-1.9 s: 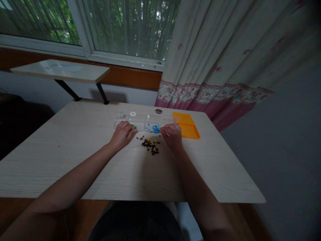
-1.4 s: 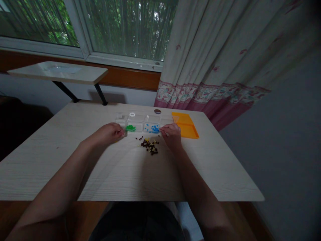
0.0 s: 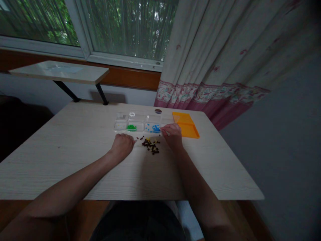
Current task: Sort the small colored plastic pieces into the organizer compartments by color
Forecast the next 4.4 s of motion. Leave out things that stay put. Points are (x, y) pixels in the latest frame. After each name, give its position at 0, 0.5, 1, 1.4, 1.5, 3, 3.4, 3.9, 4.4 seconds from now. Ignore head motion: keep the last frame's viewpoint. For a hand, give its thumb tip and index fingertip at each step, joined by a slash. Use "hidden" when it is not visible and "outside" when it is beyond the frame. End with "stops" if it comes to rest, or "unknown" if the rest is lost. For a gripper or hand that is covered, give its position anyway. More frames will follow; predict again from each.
small yellow plastic piece: (135, 141) (133, 137) (118, 120) (117, 121) (117, 121) hidden hidden hidden hidden
small yellow plastic piece: (160, 129) (162, 129) (171, 125) (174, 126) (173, 126) hidden hidden hidden hidden
left hand: (133, 141)/(129, 142) (130, 137)/(128, 138) (117, 120)/(116, 122) (116, 120)/(114, 121) (116, 120)/(114, 121) (136, 132)/(135, 132) (141, 140)/(142, 137) (143, 144)/(149, 139) (142, 144)/(147, 139)
right hand: (161, 129)/(161, 129) (164, 128)/(163, 128) (174, 126)/(172, 124) (176, 126)/(176, 125) (176, 127)/(176, 126) (167, 127)/(165, 126) (157, 132)/(157, 133) (156, 139)/(157, 139) (157, 140)/(157, 140)

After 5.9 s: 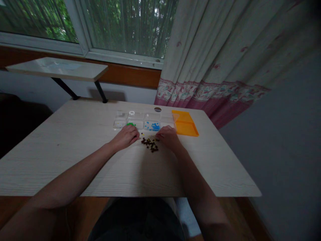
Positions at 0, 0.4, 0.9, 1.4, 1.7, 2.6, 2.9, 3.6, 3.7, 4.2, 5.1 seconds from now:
left hand: (140, 138)/(138, 138) (137, 132)/(135, 132) (120, 120)/(118, 121) (116, 118)/(113, 120) (116, 119)/(114, 120) (117, 119)/(117, 120) (125, 125)/(125, 123) (139, 139)/(141, 136) (140, 139)/(141, 136) (140, 138)/(140, 137) (141, 138)/(138, 137)
right hand: (157, 135)/(157, 136) (158, 131)/(158, 131) (170, 125)/(169, 125) (176, 125)/(175, 125) (175, 125)/(174, 125) (175, 125)/(174, 125) (175, 125)/(173, 124) (156, 133)/(156, 133) (155, 134)/(155, 134) (155, 136)/(154, 135) (155, 136)/(154, 137)

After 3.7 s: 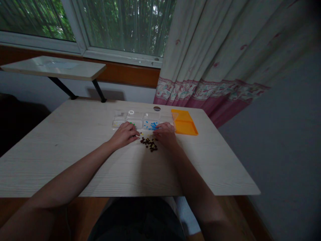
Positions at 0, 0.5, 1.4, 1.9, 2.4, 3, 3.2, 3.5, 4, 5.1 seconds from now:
left hand: (139, 138)/(140, 135) (139, 138)/(139, 137) (140, 137)/(137, 137) (137, 133)/(134, 133) (118, 118)/(116, 120) (115, 117)/(113, 119) (114, 117)/(114, 119) (114, 117)/(113, 118) (117, 118)/(115, 119) (140, 137)/(143, 134)
right hand: (155, 133)/(154, 133) (154, 135)/(154, 135) (154, 136)/(154, 136) (157, 130)/(158, 130) (169, 124)/(168, 125) (174, 124)/(172, 124) (173, 124)/(172, 124) (174, 124)/(172, 124) (173, 123)/(172, 124) (150, 132)/(151, 132)

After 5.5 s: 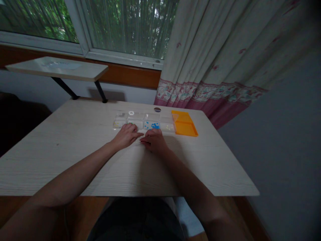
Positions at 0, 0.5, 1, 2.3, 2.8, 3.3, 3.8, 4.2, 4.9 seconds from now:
small yellow plastic piece: (143, 134) (140, 133) (139, 134) (126, 122) (117, 119) hidden hidden hidden hidden
left hand: (140, 137)/(144, 135) (139, 136)/(139, 135) (139, 136)/(137, 135) (125, 122)/(124, 122) (116, 118)/(114, 119) (115, 118)/(115, 118) (118, 119)/(117, 119) (123, 122)/(123, 121) (143, 141)/(146, 141)
right hand: (141, 143)/(140, 141) (139, 143)/(138, 142) (139, 143)/(140, 144) (168, 124)/(167, 125) (173, 124)/(172, 125) (174, 124)/(173, 124) (173, 124)/(172, 124) (171, 124)/(169, 125) (150, 138)/(150, 138)

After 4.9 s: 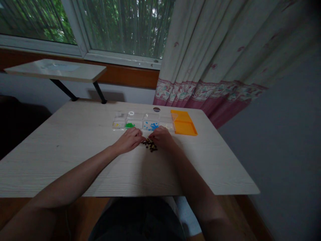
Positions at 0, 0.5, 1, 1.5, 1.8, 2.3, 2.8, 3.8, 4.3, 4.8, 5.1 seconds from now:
left hand: (142, 141)/(145, 141) (143, 143)/(147, 141) (142, 142)/(145, 139) (141, 140)/(143, 139) (142, 141)/(143, 139) (142, 141)/(142, 140) (143, 141)/(141, 140) (116, 118)/(114, 119) (115, 118)/(113, 118) (114, 118)/(113, 117) (115, 119)/(116, 115)
right hand: (150, 138)/(149, 138) (152, 139)/(151, 140) (151, 141)/(150, 141) (151, 141)/(150, 141) (150, 141)/(149, 141) (150, 142)/(149, 141) (151, 137)/(151, 137) (178, 123)/(177, 122) (175, 124)/(175, 123) stops

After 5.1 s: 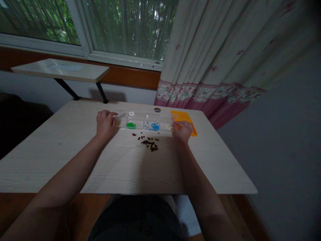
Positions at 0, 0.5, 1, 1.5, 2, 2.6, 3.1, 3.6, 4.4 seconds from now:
left hand: (117, 119)/(118, 115) (139, 134)/(142, 129) (142, 141)/(149, 135) (143, 140)/(147, 137) (144, 141)/(145, 139) (144, 140)/(143, 139) (144, 139)/(142, 139) (126, 122)/(126, 123) (119, 119)/(119, 120)
right hand: (175, 124)/(174, 123) (160, 129)/(160, 129) (154, 135)/(154, 134) (154, 134)/(154, 134) (155, 134)/(154, 134) (155, 135)/(154, 135) (154, 134)/(154, 135) (169, 125)/(169, 126) (172, 126)/(171, 125)

